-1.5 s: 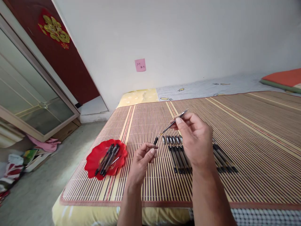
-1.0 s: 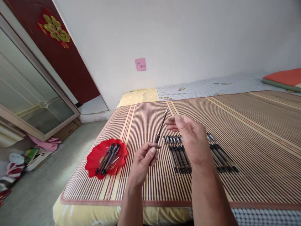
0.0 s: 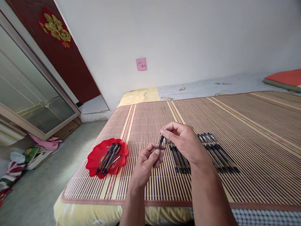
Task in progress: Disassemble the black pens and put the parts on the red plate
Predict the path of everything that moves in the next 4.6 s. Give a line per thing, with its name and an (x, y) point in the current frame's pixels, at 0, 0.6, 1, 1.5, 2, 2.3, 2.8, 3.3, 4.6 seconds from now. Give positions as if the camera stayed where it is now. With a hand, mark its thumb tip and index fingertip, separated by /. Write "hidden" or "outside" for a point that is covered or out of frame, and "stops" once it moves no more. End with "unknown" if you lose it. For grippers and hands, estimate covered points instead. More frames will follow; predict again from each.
black pen barrel: (159, 146) (160, 145) (160, 145) (160, 145) (160, 144) (159, 144) (149, 140) (147, 142) (155, 141)
left hand: (159, 149)/(163, 149) (160, 148)/(163, 149) (160, 148)/(163, 149) (161, 149)/(164, 150) (161, 149)/(163, 149) (161, 148)/(163, 149) (152, 144)/(150, 143) (149, 142)/(149, 144) (155, 145)/(154, 146)
right hand: (159, 131)/(162, 133) (162, 126)/(163, 133) (160, 130)/(162, 134) (161, 127)/(162, 133) (161, 127)/(161, 132) (159, 131)/(159, 134) (166, 133)/(161, 132) (161, 146)/(161, 147) (162, 124)/(164, 119)

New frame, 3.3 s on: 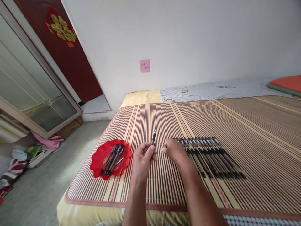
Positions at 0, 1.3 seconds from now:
black pen barrel: (153, 144) (160, 143)
left hand: (155, 144)/(154, 147) (160, 148)/(159, 148)
right hand: (165, 148)/(164, 149) (169, 126)/(169, 122)

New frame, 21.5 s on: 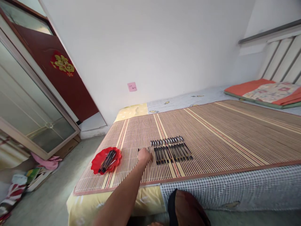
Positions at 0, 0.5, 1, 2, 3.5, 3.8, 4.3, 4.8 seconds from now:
black pen barrel: hidden hidden (140, 158) (128, 152) (134, 148) (136, 149) stops
pen refill with silver tip: hidden (141, 154) (141, 154) (136, 144) (127, 139) (133, 132) stops

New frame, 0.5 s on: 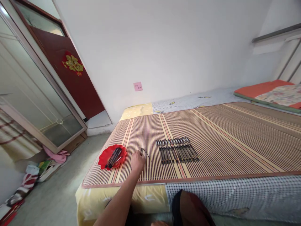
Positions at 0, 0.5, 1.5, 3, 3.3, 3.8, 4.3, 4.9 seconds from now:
black pen barrel: hidden (144, 156) (134, 150) (139, 147) (141, 148) stops
pen refill with silver tip: (146, 153) (146, 153) (142, 143) (134, 137) (140, 131) (142, 130) (141, 130) (137, 132)
left hand: (142, 154)/(143, 155) (140, 159)/(139, 159) (139, 151)/(138, 153) (139, 147)/(144, 152) (141, 148)/(145, 153) stops

